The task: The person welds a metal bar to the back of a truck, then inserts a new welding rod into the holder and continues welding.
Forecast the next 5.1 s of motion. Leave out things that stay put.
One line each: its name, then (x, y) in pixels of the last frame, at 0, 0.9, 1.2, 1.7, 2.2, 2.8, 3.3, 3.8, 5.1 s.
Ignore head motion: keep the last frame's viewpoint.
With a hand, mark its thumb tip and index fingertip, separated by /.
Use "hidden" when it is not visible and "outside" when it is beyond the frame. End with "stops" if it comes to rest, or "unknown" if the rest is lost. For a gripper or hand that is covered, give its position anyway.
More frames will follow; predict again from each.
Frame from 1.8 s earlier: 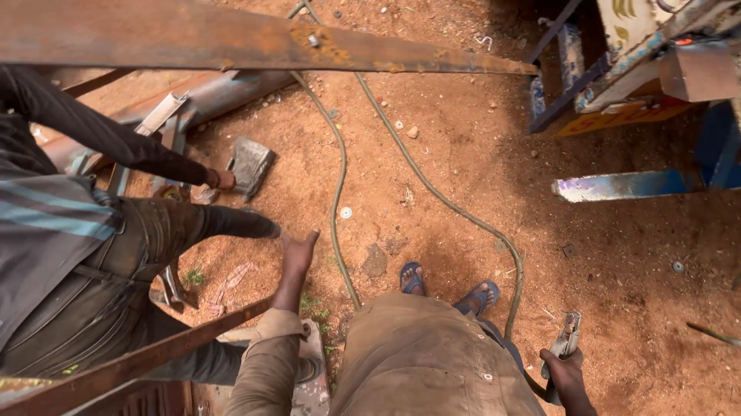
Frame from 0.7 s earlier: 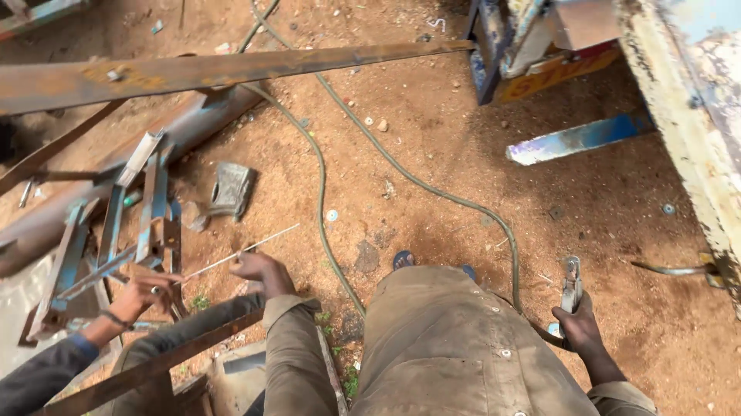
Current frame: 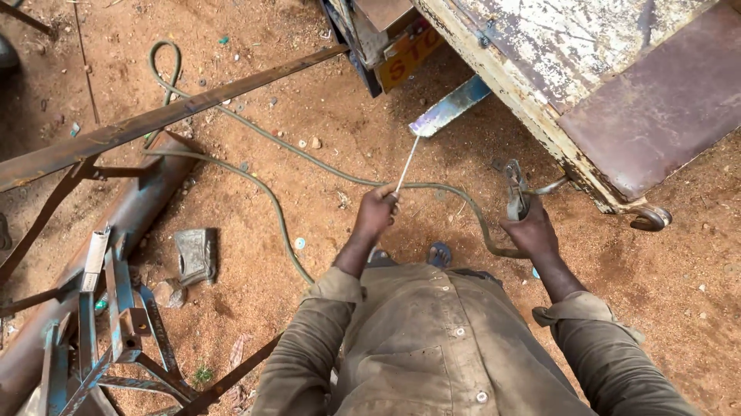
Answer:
welding electrode holder: (516, 196) (451, 226) (450, 227) (448, 229) (408, 257) (376, 237) (369, 200) stops
white welding rod: (401, 181) (345, 238) (349, 240) (349, 224) (336, 192) (371, 119) (355, 93) (358, 95) (365, 89)
green welding cable: (347, 177) (352, 172) (353, 171) (340, 170) (317, 170) (317, 172) (311, 167) stops
left hand: (397, 196)/(401, 185) (332, 246)/(342, 234) (339, 247)/(341, 237) (301, 236)/(292, 235) (272, 187)/(254, 167) (355, 262)/(368, 234) (380, 215)/(375, 198) (384, 221)/(375, 193) (375, 212)/(372, 192)
right hand: (500, 223)/(528, 195) (462, 269)/(461, 203) (453, 272)/(456, 206) (445, 258)/(459, 216) (397, 274)/(409, 237) (370, 267)/(385, 246) (376, 229)/(390, 206) stops

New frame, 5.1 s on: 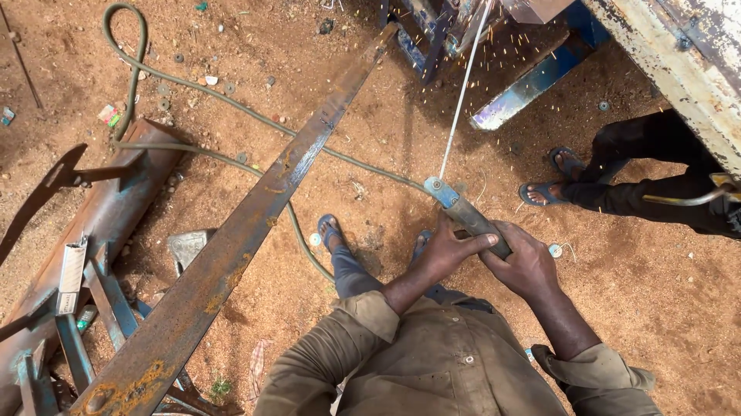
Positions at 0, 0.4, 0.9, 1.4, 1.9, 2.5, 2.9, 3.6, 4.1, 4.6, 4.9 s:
welding electrode holder: (465, 215) (465, 212) (466, 212) (466, 213) (569, 221) (571, 235) (502, 222) (515, 218) stops
white welding rod: (464, 90) (465, 90) (465, 90) (466, 90) (538, 75) (572, 85) (477, 84) (494, 78) stops
left hand: (490, 237)/(459, 205) (490, 237)/(460, 205) (490, 235)/(459, 203) (491, 237)/(463, 208) (461, 242)/(461, 217) (458, 271)/(456, 259) (484, 257)/(485, 224) (486, 242)/(494, 220) (487, 242)/(494, 218) (486, 239)/(494, 214) (484, 237)/(492, 211)
right hand: (481, 250)/(491, 222) (480, 249)/(491, 221) (480, 248)/(492, 221) (481, 250)/(492, 222) (551, 263)/(532, 245) (543, 268)/(531, 252) (505, 255)/(506, 247) (515, 251)/(514, 245) (517, 251)/(515, 246) (515, 249)/(514, 242) (513, 247)/(513, 241)

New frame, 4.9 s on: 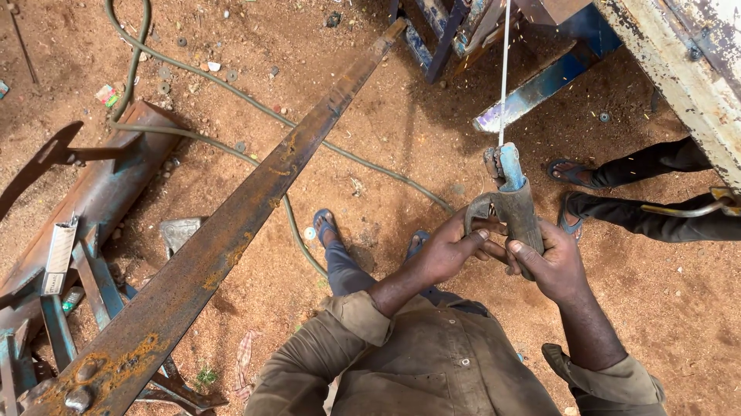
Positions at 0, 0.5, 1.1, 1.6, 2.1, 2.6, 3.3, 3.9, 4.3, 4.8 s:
welding electrode holder: (514, 208) (512, 206) (509, 203) (504, 200) (500, 198) (500, 194) (496, 193) stops
white welding rod: (505, 69) (503, 68) (502, 65) (498, 66) (494, 68) (493, 67) (490, 65) stops
left hand: (483, 231)/(492, 206) (482, 230)/(491, 204) (481, 226)/(491, 203) (481, 230)/(485, 199) (498, 238)/(476, 189) (496, 235)/(477, 187) (495, 231)/(476, 185) stops
right hand: (511, 242)/(511, 237) (509, 240)/(509, 231) (508, 239)/(509, 225) (504, 237)/(506, 224) (502, 236)/(510, 216) (500, 233)/(507, 217) (500, 232)/(507, 214) (497, 231)/(507, 212) (500, 231)/(506, 212) (494, 231)/(505, 211)

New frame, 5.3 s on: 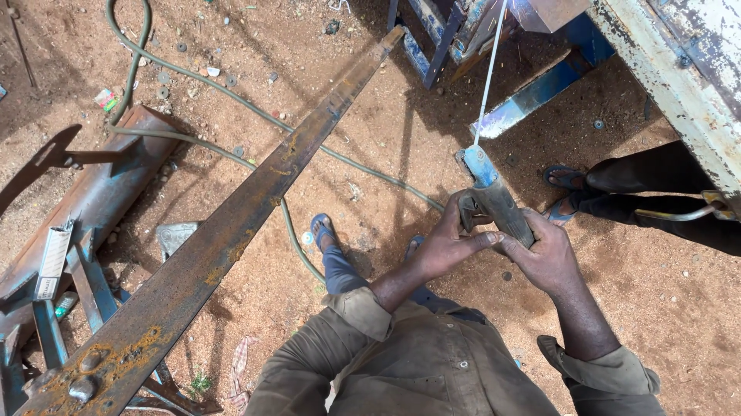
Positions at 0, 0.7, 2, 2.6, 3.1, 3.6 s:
welding electrode holder: (494, 198) (496, 198) (544, 266) (526, 189) (548, 118) (529, 123)
white welding rod: (491, 72) (492, 73) (542, 178) (598, 54) (566, 69) (539, 73)
left hand: (493, 236)/(475, 189) (494, 237)/(478, 189) (477, 244)/(481, 226) (364, 180)/(363, 173) (361, 164)/(359, 155) (356, 170)/(354, 165)
right hand: (495, 239)/(507, 218) (496, 239)/(508, 219) (516, 273)/(541, 268) (548, 183)/(534, 178) (506, 124)/(559, 110) (488, 121)/(540, 113)

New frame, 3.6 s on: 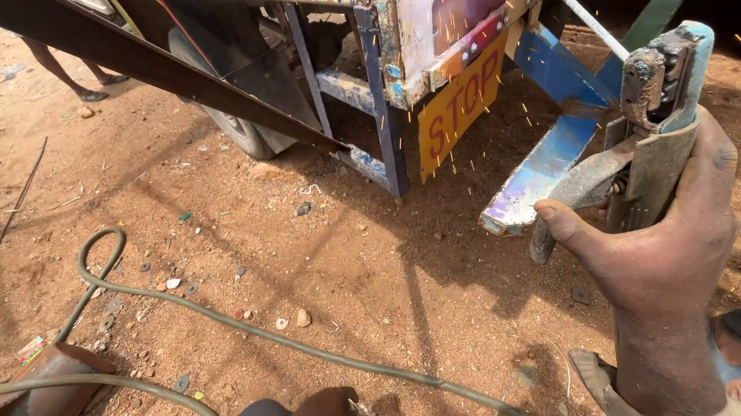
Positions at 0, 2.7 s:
left hand: (354, 414)/(352, 404) outside
right hand: (533, 204)/(668, 117) (672, 154)/(645, 110)

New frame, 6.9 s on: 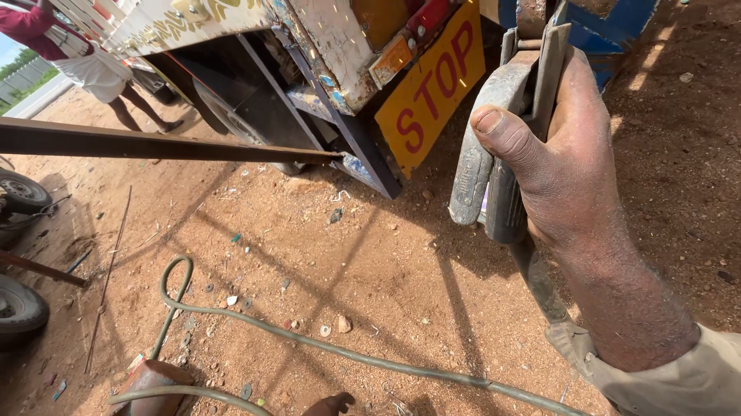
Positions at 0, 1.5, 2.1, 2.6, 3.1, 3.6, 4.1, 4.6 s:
welding electrode holder: (519, 121) (455, 119) (455, 117) (439, 124) (422, 132) (433, 120) (435, 115) (443, 116)
right hand: (488, 117)/(508, 68) (381, 181)/(471, 73) (374, 180)/(465, 69) (382, 162)/(436, 97) (364, 173)/(416, 103) (366, 160)/(426, 82) (364, 169)/(433, 86) (369, 163)/(440, 69)

